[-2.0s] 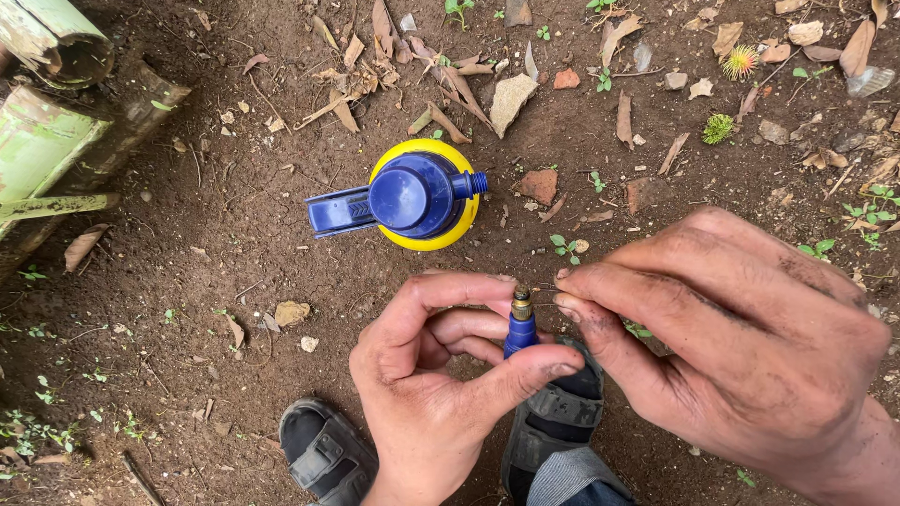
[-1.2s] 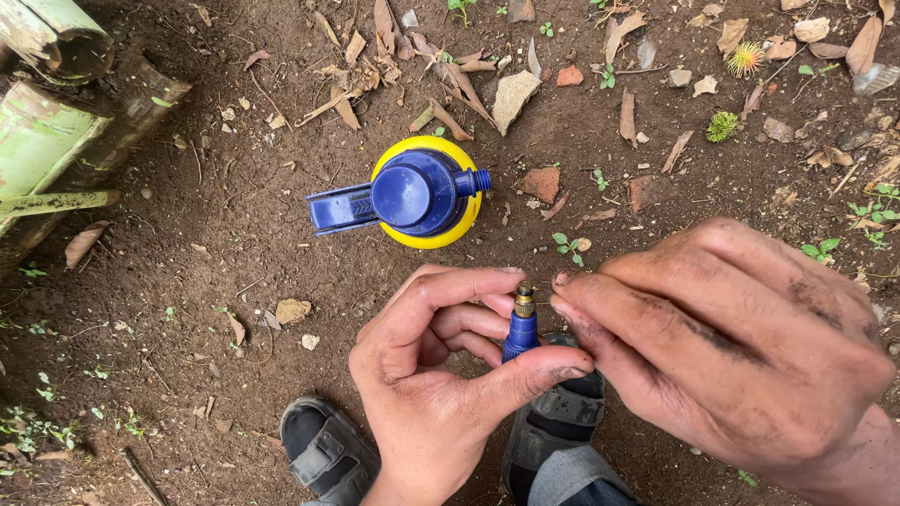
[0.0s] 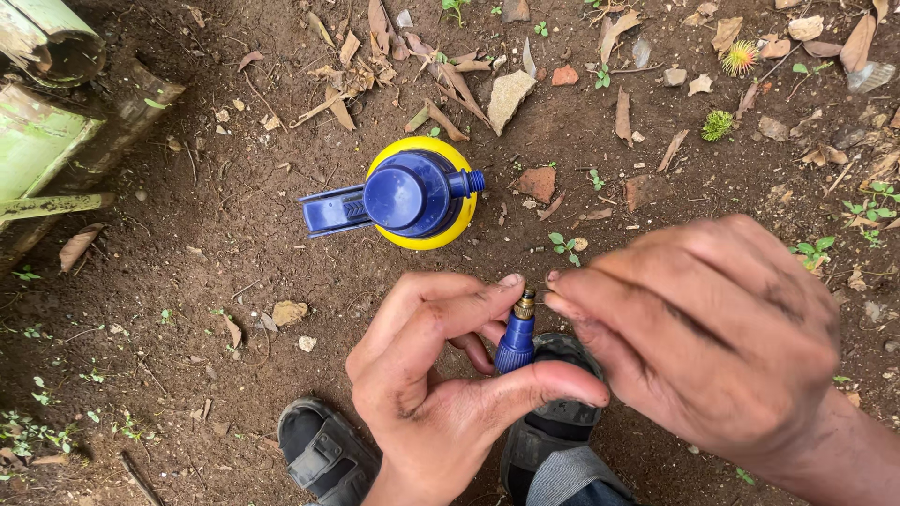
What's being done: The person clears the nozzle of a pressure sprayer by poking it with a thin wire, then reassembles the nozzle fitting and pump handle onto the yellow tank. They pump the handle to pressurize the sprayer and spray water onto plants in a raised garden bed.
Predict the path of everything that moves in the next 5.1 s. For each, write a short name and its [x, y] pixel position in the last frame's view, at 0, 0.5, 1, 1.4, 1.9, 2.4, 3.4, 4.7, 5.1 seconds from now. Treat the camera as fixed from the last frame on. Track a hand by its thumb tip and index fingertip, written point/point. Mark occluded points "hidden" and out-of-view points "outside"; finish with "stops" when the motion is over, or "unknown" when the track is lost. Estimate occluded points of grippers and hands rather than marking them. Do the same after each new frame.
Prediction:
yellow pressure sprayer with blue pump head: [415, 194] [415, 194] [415, 194] [415, 194] [415, 194] [415, 194] [350, 206] [401, 196] [389, 148]
blue nozzle with brass stem: [517, 335] [498, 316] [449, 297] [498, 328] [483, 355] [470, 272] [446, 130] [462, 184] [461, 171]
left hand: [576, 388]/[512, 289] [532, 321]/[508, 278] [480, 286]/[456, 262] [501, 354]/[504, 305] [495, 357]/[438, 296] [549, 57]/[478, 26] [238, 124]/[270, 134] [372, 53]/[375, 62] [400, 37]/outside
right hand: [557, 314]/[572, 273] [557, 294]/[553, 287] [534, 298]/[550, 287] [552, 291]/[533, 244] [534, 359]/[515, 325] [494, 138]/[498, 83] [413, 160]/[407, 110] [433, 203]/[444, 168] [447, 168]/[456, 175]

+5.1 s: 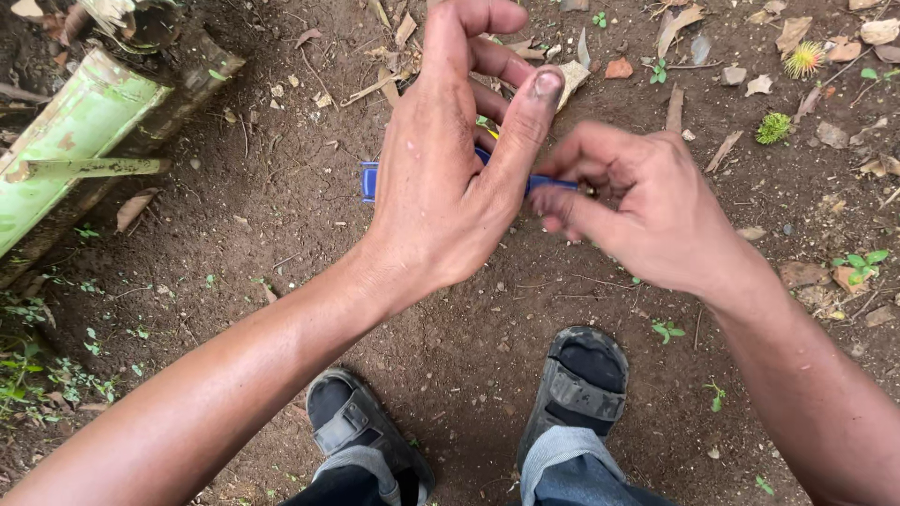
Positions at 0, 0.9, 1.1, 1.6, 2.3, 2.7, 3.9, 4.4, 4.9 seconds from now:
yellow pressure sprayer with blue pump head: [481, 157] [504, 192] [502, 203] [473, 171] [476, 174] [490, 163] [491, 140] [483, 86] [585, 185]
blue nozzle with brass stem: [551, 184] [545, 191] [554, 202] [543, 157] [552, 173] [580, 149] [476, 226] [519, 198] [567, 168]
left hand: [547, 88]/[503, 24] [551, 83]/[490, 0] [545, 83]/[473, 6] [494, 209]/[480, 112] [487, 235]/[514, 114] [520, 243]/[447, 108] [542, 193]/[447, 94] [561, 145]/[464, 78] [620, 246]/[584, 125]
right hand: [541, 182]/[544, 187] [553, 189]/[561, 184] [542, 210]/[550, 191] [552, 169]/[563, 130] [550, 199]/[563, 170] [586, 168]/[576, 122] [632, 191]/[685, 106] [709, 286]/[683, 180] [762, 234]/[685, 194]

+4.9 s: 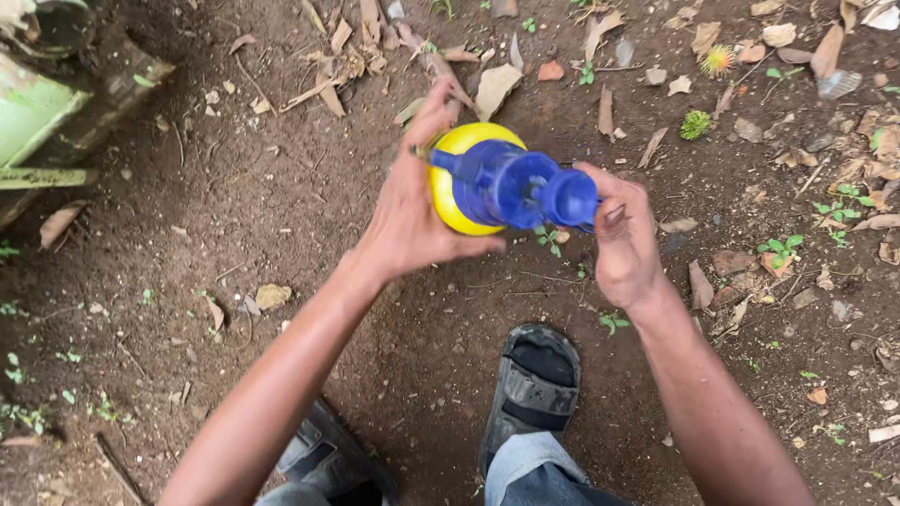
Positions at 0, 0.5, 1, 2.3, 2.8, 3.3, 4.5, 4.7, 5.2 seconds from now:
yellow pressure sprayer with blue pump head: [485, 180] [473, 185] [464, 246] [457, 261] outside [105, 240] [134, 289] [66, 251] [127, 251]
blue nozzle with brass stem: [439, 159] [448, 117] [478, 188] [448, 177] outside [38, 148] [15, 147] [10, 147] [63, 143]
left hand: [501, 233]/[446, 118] [488, 237]/[479, 108] [494, 291]/[510, 213] [505, 293]/[517, 221] [223, 302]/[182, 195] [259, 250]/[236, 175] [207, 264]/[222, 192] [236, 257]/[234, 182] [256, 253]/[250, 185]
right hand: [601, 211]/[555, 181] [503, 311]/[511, 215] [482, 442]/[550, 378] outside/[458, 414] outside outside outside/[95, 352] outside outside

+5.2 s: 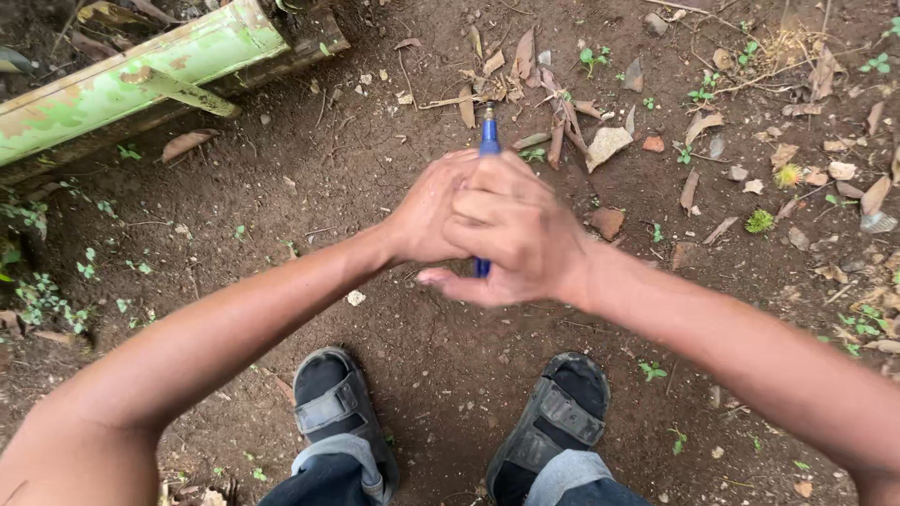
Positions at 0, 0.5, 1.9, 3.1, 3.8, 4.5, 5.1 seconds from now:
yellow pressure sprayer with blue pump head: [487, 211] [500, 208] [488, 194] stops
blue nozzle with brass stem: [489, 134] [515, 125] [483, 122] stops
left hand: [505, 234]/[513, 185] [510, 240]/[527, 194] [501, 229]/[515, 166] [505, 220]/[513, 163] [506, 223]/[515, 160] [502, 221]/[512, 159] [512, 224]/[516, 171]
right hand: [386, 287]/[458, 241] [478, 274]/[529, 257] [505, 250]/[511, 193] [494, 260]/[503, 190] [495, 265]/[496, 198] [493, 265]/[476, 211] [606, 247]/[601, 234]

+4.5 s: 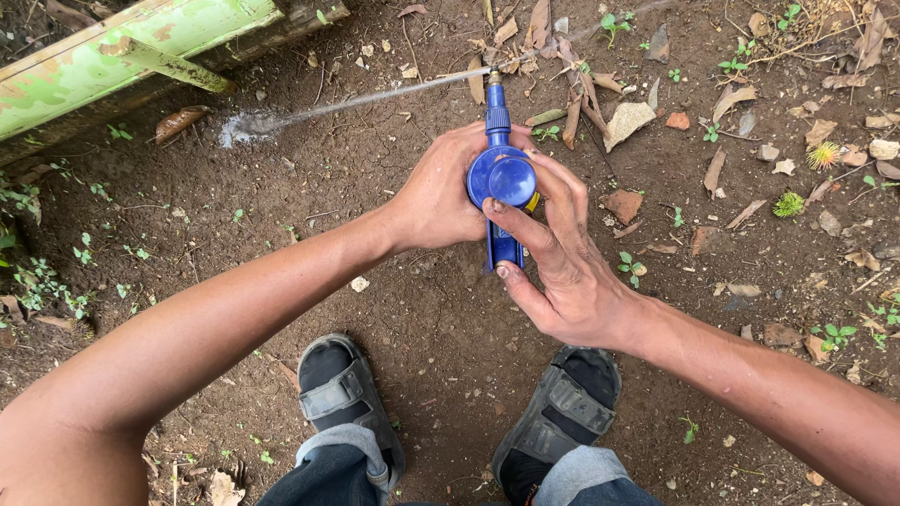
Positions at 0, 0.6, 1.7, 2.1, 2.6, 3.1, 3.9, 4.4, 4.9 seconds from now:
yellow pressure sprayer with blue pump head: [502, 184] [502, 183] [516, 239] [517, 238] [517, 238] [516, 241] [506, 252] [437, 264] [430, 230]
blue nozzle with brass stem: [496, 104] [497, 105] [548, 209] [554, 209] [554, 210] [552, 215] [572, 266] [506, 311] [517, 280]
small brass nozzle cap: hidden hidden [613, 123] [569, 161] [566, 179] [565, 183] [598, 250] [535, 303] [545, 269]
left hand: [514, 216]/[526, 147] [525, 219]/[530, 161] [523, 277]/[558, 225] [526, 276]/[560, 226] [521, 277]/[559, 226] [524, 280]/[550, 229] [489, 295]/[547, 270] [439, 309]/[481, 305] [446, 282]/[484, 273]
right hand: [504, 266]/[487, 212] [625, 240]/[619, 226] [634, 122]/[621, 128] [586, 158]/[567, 151] [593, 171]/[568, 163] [571, 171]/[584, 175] [603, 245]/[620, 255] [556, 310]/[551, 297] [558, 283]/[567, 269]

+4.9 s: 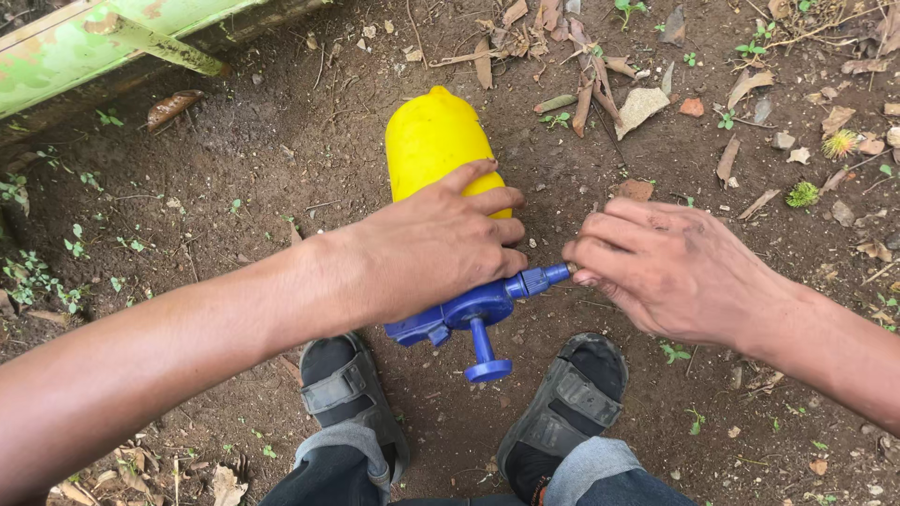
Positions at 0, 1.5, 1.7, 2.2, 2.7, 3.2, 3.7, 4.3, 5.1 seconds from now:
yellow pressure sprayer with blue pump head: [450, 225] [503, 145] [544, 108] [489, 145] [493, 277] [536, 309] [518, 339] [527, 320] [532, 304]
blue nozzle with brass stem: [541, 278] [486, 54] [519, 17] [478, 30] [469, 109] hidden hidden hidden [465, 209]
small brass nozzle cap: [572, 267] [470, 14] outside outside hidden hidden hidden hidden [455, 180]
left hand: [467, 280]/[506, 270] [545, 173]/[524, 106] [561, 171]/[553, 88] [538, 184]/[538, 121] [559, 237]/[566, 76] [577, 237]/[577, 131] [566, 253]/[579, 154] [567, 239]/[581, 184] [385, 395]/[431, 357]
right hand: [587, 282]/[595, 267] [463, 197]/[518, 119] [581, 251]/[683, 126] [377, 292]/[510, 124] [341, 190]/[458, 164] [452, 306]/[495, 248] [326, 297]/[445, 247] [407, 303]/[436, 271] [403, 402]/[437, 328]

